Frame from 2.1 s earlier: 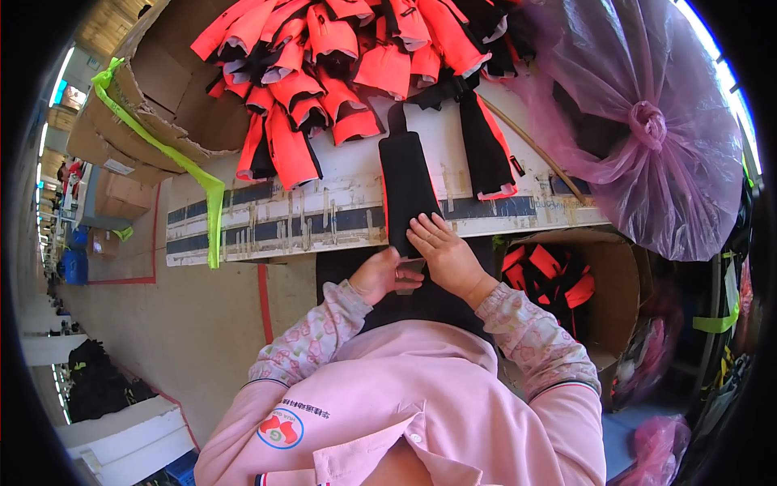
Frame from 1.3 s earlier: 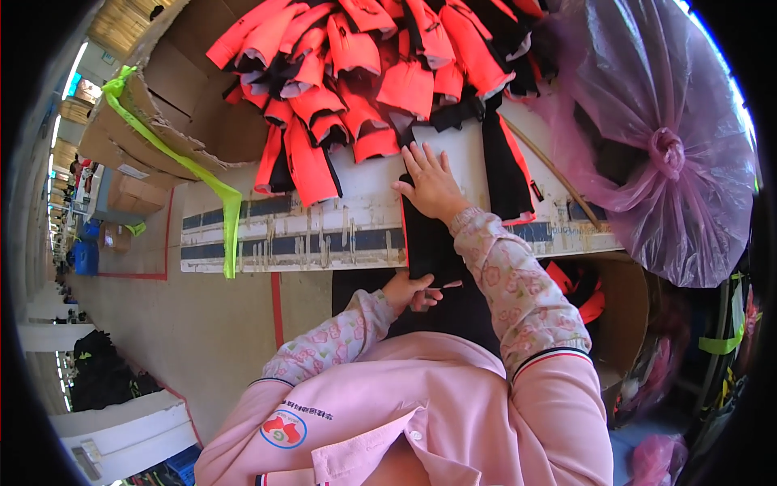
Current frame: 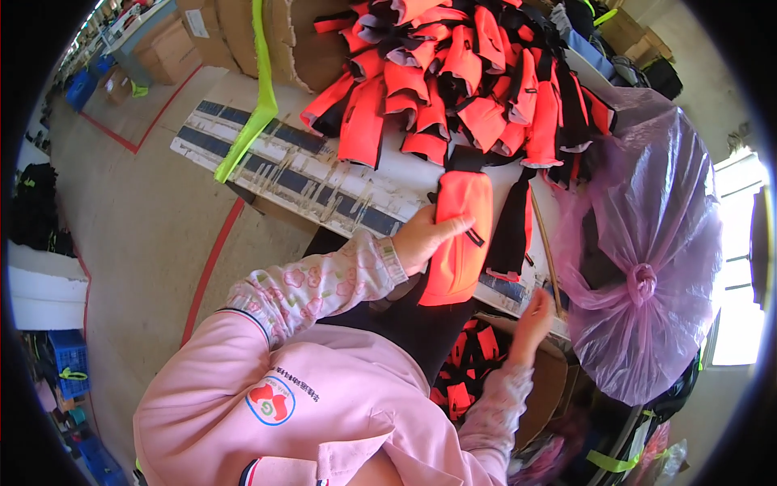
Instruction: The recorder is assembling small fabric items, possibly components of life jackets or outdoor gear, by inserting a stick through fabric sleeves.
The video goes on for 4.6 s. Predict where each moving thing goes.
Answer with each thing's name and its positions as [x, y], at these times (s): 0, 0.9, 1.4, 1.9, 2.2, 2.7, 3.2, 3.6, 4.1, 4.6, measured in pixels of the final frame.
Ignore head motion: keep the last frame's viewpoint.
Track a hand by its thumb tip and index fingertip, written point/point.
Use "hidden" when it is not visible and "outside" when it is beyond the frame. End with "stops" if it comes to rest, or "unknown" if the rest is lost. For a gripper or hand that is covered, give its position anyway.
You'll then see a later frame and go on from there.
orange and black zippered fabric sleeve: [459, 238] [452, 183] [464, 228] [472, 238] [493, 211] hidden hidden hidden hidden hidden
orange and black zippered fabric sleeve: [511, 231] [511, 231] [511, 231] [511, 231] [511, 231] [511, 231] [506, 226] [455, 222] [445, 229] [441, 229]
wooden stick: [546, 253] [478, 301] [479, 314] [471, 315] [578, 351] [548, 311] [544, 267] stops
left hand: [468, 219]/[474, 216] [432, 138]/[442, 136] [467, 195]/[470, 188] [483, 231]/[482, 221] [506, 224]/[507, 212] [432, 204]/[430, 186] [459, 277]/[460, 256] [440, 257]/[440, 234] [414, 258]/[421, 244] [410, 268]/[414, 264]
right hand: [533, 298]/[536, 291] [502, 363]/[492, 373] [490, 340]/[487, 348] [477, 323]/[471, 335] [556, 391]/[538, 396] [553, 369]/[543, 372] [508, 270]/[515, 245] [451, 271]/[457, 251] [440, 279]/[449, 261] [437, 281]/[448, 246]

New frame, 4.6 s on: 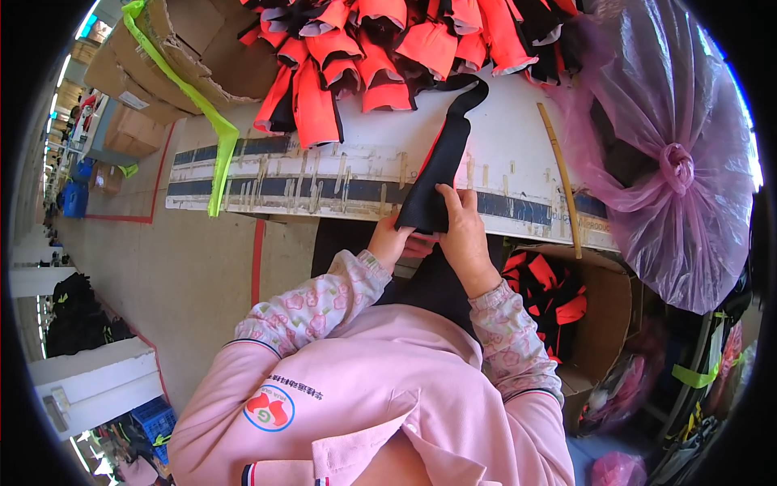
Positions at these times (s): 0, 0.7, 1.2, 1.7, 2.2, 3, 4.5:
orange and black zippered fabric sleeve: [437, 174] [433, 177] [429, 178] [431, 186] [435, 194] [451, 192] [434, 192]
wooden stick: [562, 177] [562, 177] [562, 177] [562, 177] [562, 177] [561, 178] [464, 265]
left hand: [418, 225]/[423, 220] [425, 227]/[433, 227] [430, 226]/[445, 231] [434, 241]/[445, 233] [435, 230]/[445, 229] [433, 226]/[446, 235] [451, 240]/[461, 246]
right hand: [449, 230]/[445, 189] [447, 232]/[441, 197] [448, 241]/[447, 203] [403, 184]/[431, 146] [407, 183]/[432, 146] [561, 234]/[561, 234] [472, 289]/[473, 306]

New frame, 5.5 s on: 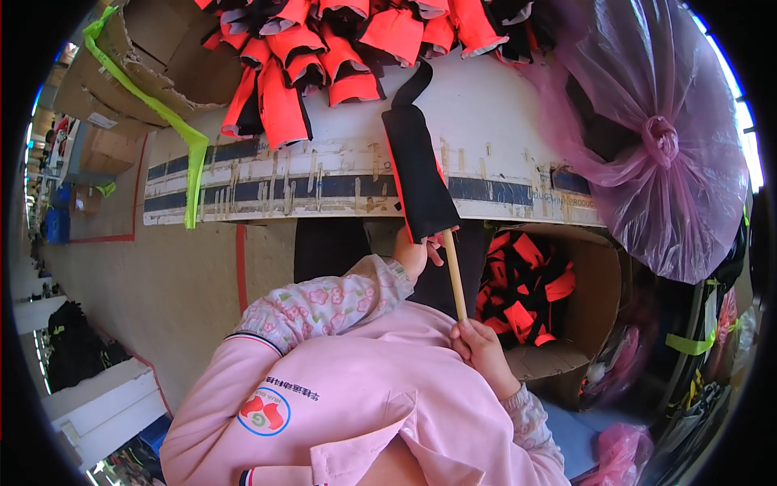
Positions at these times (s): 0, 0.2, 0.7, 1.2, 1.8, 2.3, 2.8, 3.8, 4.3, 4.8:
orange and black zippered fabric sleeve: [419, 173] [434, 181] [430, 158] [439, 156] [440, 155] [446, 136] [452, 135] [448, 151] [437, 169] [433, 174]
wooden stick: [453, 270] [454, 258] [463, 244] [529, 128] stops
dark gray foam pad: hidden hidden hidden hidden hidden [500, 274] [483, 232] [435, 226] hidden hidden
left hand: [432, 220]/[444, 230] [438, 236]/[446, 237] [426, 206]/[439, 213] [435, 204]/[443, 211] [434, 206]/[445, 213] [451, 186]/[457, 188] [451, 187]/[464, 188] [447, 204]/[459, 198] [445, 229]/[451, 228] [444, 242]/[447, 233]
right hand: [465, 322]/[456, 337] [459, 278]/[448, 291] [472, 278]/[466, 289] [577, 187]/[581, 183] [606, 155]/[609, 135] [574, 317]/[562, 293] [518, 275]/[502, 238] [461, 229]/[456, 208] [446, 238]/[449, 235] [433, 260]/[437, 254]

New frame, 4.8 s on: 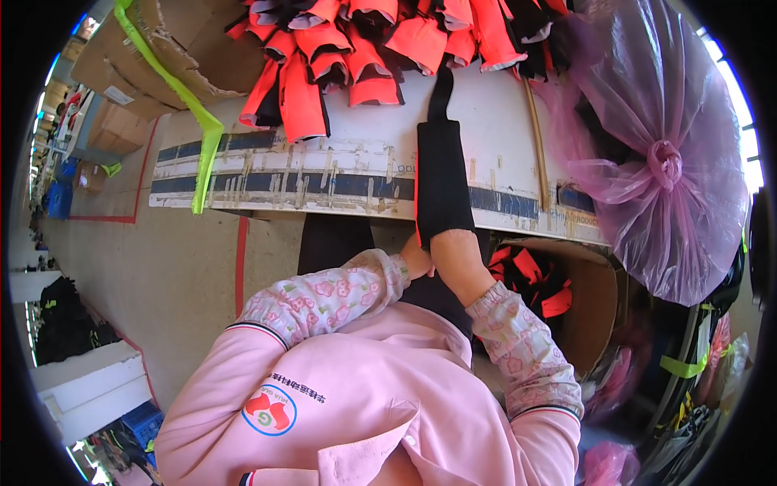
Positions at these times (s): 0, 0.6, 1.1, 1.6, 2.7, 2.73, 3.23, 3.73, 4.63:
orange and black zippered fabric sleeve: [443, 180] [436, 172] [441, 173] [438, 171] [434, 164] [434, 164] [425, 186] [497, 237] hidden
orange and black zippered fabric sleeve: [302, 101] [302, 101] [302, 101] [302, 101] [302, 101] [302, 101] [302, 101] [302, 101] [354, 117]
left hand: [449, 247]/[452, 239] [445, 230]/[449, 245] [434, 238]/[439, 227] [437, 234]/[437, 244] [420, 216]/[428, 227] [422, 217]/[427, 227] [424, 231]/[423, 245] [417, 251]/[418, 229] [355, 200]/[356, 179]
right hand: [437, 264]/[441, 259] [421, 231]/[426, 237] [424, 247]/[425, 236] [421, 240]/[423, 247] [439, 238]/[431, 213] [439, 237]/[432, 213] [402, 159]/[423, 123] [518, 211]/[519, 183] [455, 219]/[456, 188]

